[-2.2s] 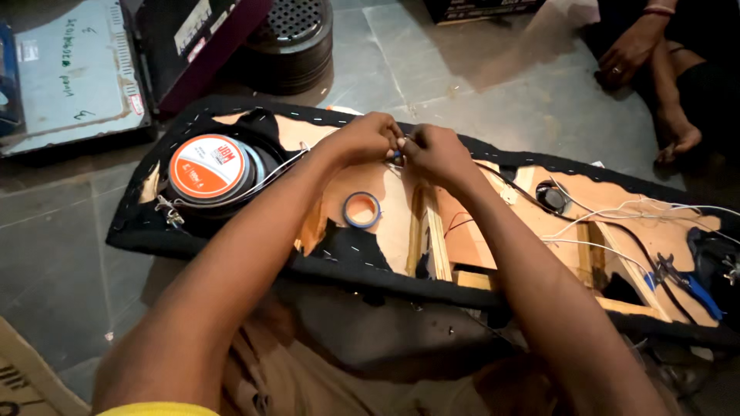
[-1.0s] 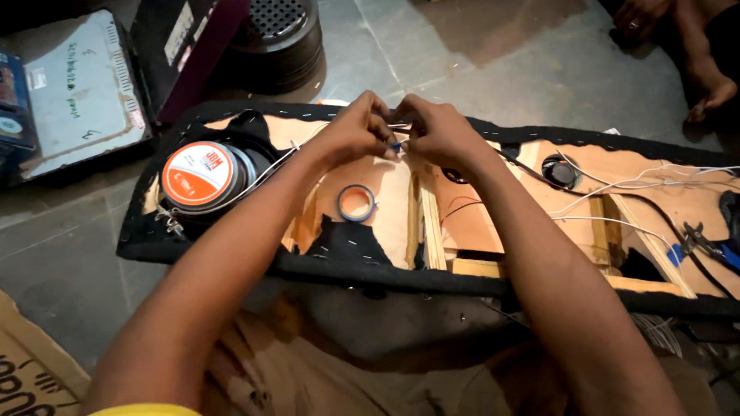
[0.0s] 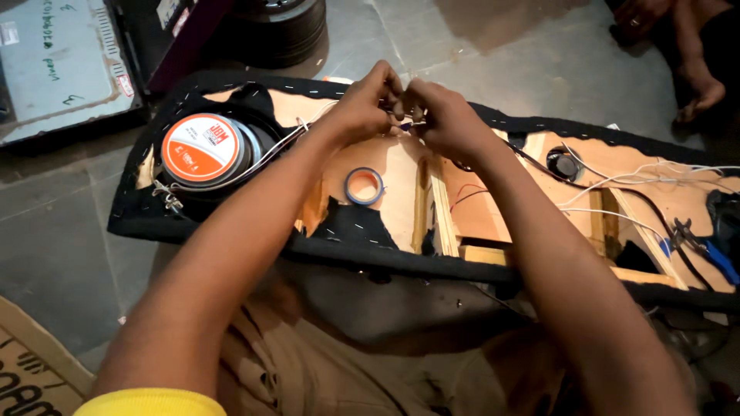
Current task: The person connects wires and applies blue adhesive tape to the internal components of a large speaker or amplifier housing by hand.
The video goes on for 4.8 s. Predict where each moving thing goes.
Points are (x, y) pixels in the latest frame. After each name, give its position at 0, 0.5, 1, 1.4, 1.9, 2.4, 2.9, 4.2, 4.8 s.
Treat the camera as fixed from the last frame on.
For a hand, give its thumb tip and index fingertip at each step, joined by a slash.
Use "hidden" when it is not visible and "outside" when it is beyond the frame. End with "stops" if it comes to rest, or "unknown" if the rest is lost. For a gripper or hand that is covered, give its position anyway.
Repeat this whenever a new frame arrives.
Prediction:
roll of blue tape: (363, 186) (363, 186) (363, 186) (363, 186) (363, 186) (363, 186) (363, 186) (395, 113) (354, 54)
thin white spliced wires: (404, 125) (403, 123) (398, 124) (399, 121) (406, 113) (409, 115) (409, 116) (386, 139) (386, 139)
left hand: (393, 125)/(392, 92) (383, 116)/(392, 97) (389, 124)/(394, 105) (392, 119)/(388, 96) (397, 118)/(403, 82) (402, 117)/(398, 87) (400, 106)/(410, 63) (412, 117)/(405, 107) (385, 79)/(367, 67)
right hand: (409, 132)/(409, 101) (417, 132)/(396, 105) (403, 128)/(397, 112) (409, 117)/(414, 125) (402, 118)/(418, 101) (416, 123)/(417, 92) (415, 125)/(412, 87) (408, 89)/(404, 86) (484, 18)/(488, 18)

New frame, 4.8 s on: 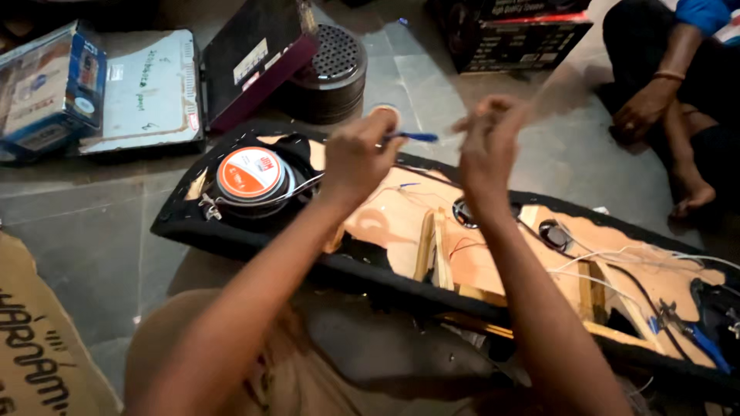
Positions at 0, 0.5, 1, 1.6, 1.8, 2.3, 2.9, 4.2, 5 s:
roll of blue tape: (383, 120) hidden hidden (385, 221) stops
strip of blue tape: (419, 136) hidden hidden hidden (408, 166) (408, 176) (409, 177) (411, 191) (410, 185)
left hand: (404, 141)/(391, 130) (419, 176)/(390, 167) (379, 92)/(362, 98) (392, 188)/(407, 183) (392, 185)/(406, 172) (393, 183)/(404, 168) (404, 189)/(406, 171) (403, 188)/(410, 163) (407, 162)/(409, 157)
right hand: (480, 106)/(484, 106) (406, 177)/(396, 196) (406, 120)/(401, 149) (410, 160)/(406, 133) (414, 162)/(415, 137) (426, 169)/(425, 154) (423, 170)/(433, 150) (416, 184)/(415, 141) (415, 193)/(402, 169)

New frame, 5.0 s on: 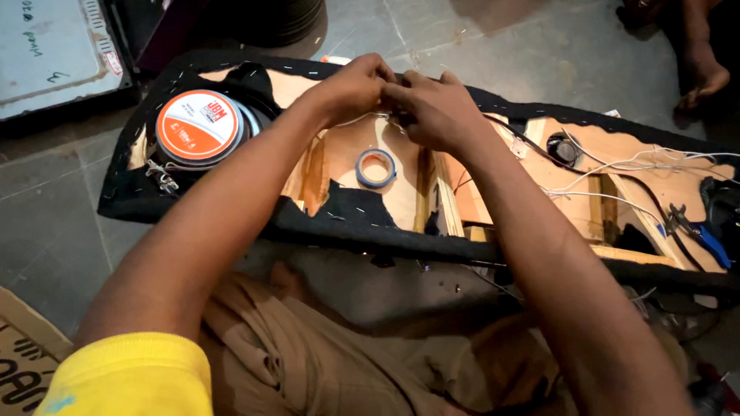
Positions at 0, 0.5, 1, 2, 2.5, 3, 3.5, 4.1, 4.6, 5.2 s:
thin white spliced wires: (386, 114) (397, 116) (407, 105) (415, 121) (405, 114) (403, 115) (404, 102) (407, 102) (420, 108) (426, 120)
left hand: (393, 89)/(394, 82) (390, 115)/(384, 76) (399, 99)/(409, 64) (397, 121)/(399, 94) (394, 109)/(398, 84) (395, 109)/(406, 92) (400, 118)/(406, 94) (399, 105)/(403, 71) (407, 112)/(401, 69) (404, 113)/(390, 80)
right hand: (407, 128)/(388, 98) (410, 98)/(414, 103) (408, 99)/(416, 109) (419, 125)/(414, 102) (424, 125)/(387, 82) (424, 125)/(399, 96) (413, 106)/(422, 99) (417, 104)/(416, 115) (429, 113)/(425, 67) (423, 113)/(418, 73)

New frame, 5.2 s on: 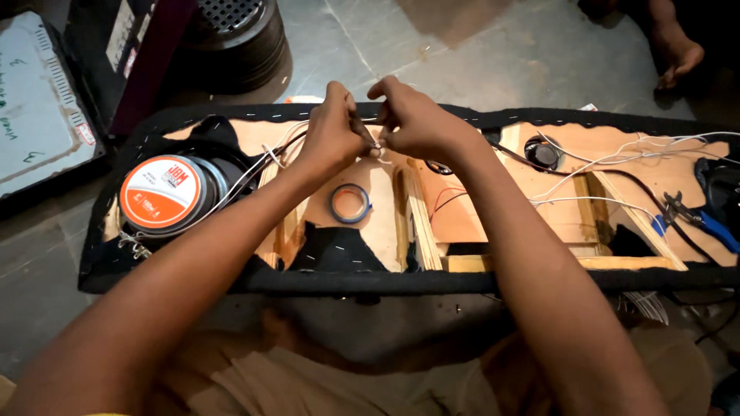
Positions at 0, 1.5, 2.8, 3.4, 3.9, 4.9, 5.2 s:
roll of blue tape: (349, 203) (405, 181) (529, 160) (556, 206) (432, 206) (345, 206) (345, 206)
thin white spliced wires: (379, 148) (343, 153) stops
red and white spliced wires: (449, 196) (449, 196) (449, 196) (449, 196) (449, 196) (449, 196) (477, 183)
left hand: (370, 137)/(349, 108) (405, 198)/(402, 176) (549, 198)/(547, 172) (551, 236)/(575, 216) (562, 275)/(490, 222) (490, 211)/(498, 190) (543, 203)/(547, 198)
right hand: (388, 135)/(376, 96) (429, 73)/(435, 67) (551, 206)/(622, 152) (703, 219)/(650, 165) (458, 262)/(440, 244) (667, 161)/(662, 166) (656, 162)/(652, 167)

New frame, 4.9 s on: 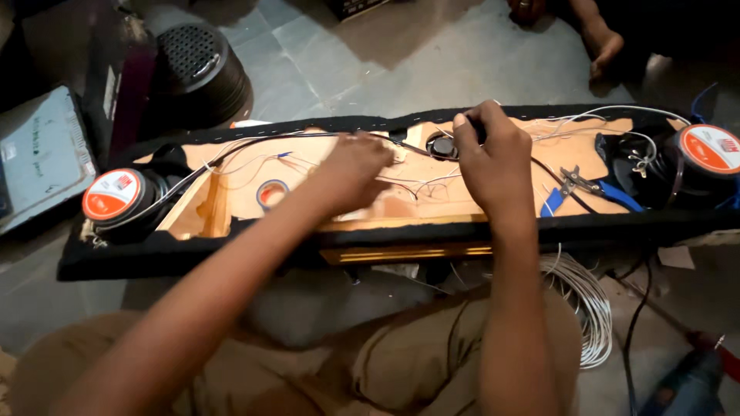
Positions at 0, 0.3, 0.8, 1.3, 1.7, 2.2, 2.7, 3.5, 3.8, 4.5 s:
red and white spliced wires: (409, 191) (419, 175) (414, 189) (430, 199) (422, 198) (413, 205) (399, 218) (405, 206) (386, 185) (376, 202)
strip of blue tape: hidden hidden hidden (405, 236) (400, 222) (395, 206) (397, 215) (401, 235) (338, 170) (320, 192)
left hand: (377, 184)/(381, 166) (399, 167)/(404, 164) (376, 195)/(391, 194) (363, 213)/(389, 197) (354, 210)/(380, 191) (343, 218)/(372, 180) (321, 230)/(334, 151) (335, 223)/(337, 214) (316, 201)/(328, 186) (306, 210)/(307, 150)
right hand: (458, 117)/(467, 123) (455, 119)/(462, 125) (388, 205)/(395, 190) (408, 208)/(394, 219) (387, 218)/(399, 218) (388, 220)/(391, 205) (381, 215)/(379, 213) (429, 214)/(403, 211) (339, 167)/(345, 142) (326, 202)/(327, 170)

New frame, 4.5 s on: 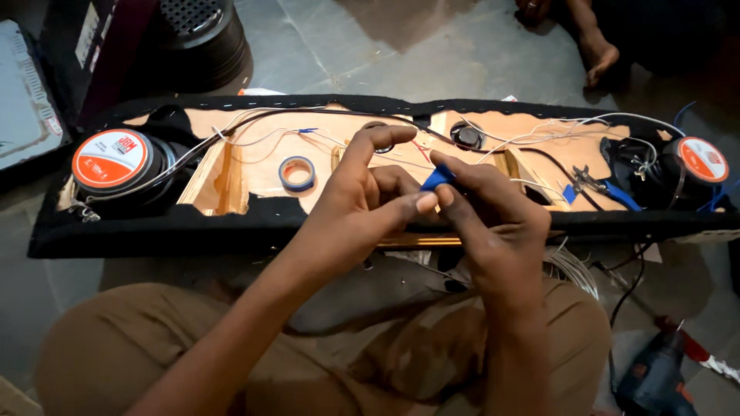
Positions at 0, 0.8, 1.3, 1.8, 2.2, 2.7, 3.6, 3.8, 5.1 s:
red and white spliced wires: (436, 192) (419, 203) (416, 206) (415, 209) (422, 209) (423, 222) (427, 213) (428, 211) (443, 231)
strip of blue tape: (436, 180) (413, 218) (417, 198) (403, 209) (412, 208) (410, 224) (423, 209) (425, 206) (444, 231)
left hand: (429, 199)/(417, 131) (407, 200)/(402, 210) (401, 213)/(414, 179) (394, 200)/(405, 214) (399, 223)/(402, 208) (397, 222)/(397, 222) (408, 228)/(416, 208) (405, 218)/(418, 206) (402, 238)/(421, 227)
right hand: (443, 191)/(444, 156) (427, 226)/(437, 188) (436, 183)/(433, 190) (409, 224)/(420, 211) (429, 191)/(433, 198) (427, 230)/(445, 186) (434, 207)/(432, 205) (435, 207)/(447, 179) (445, 237)/(472, 212)

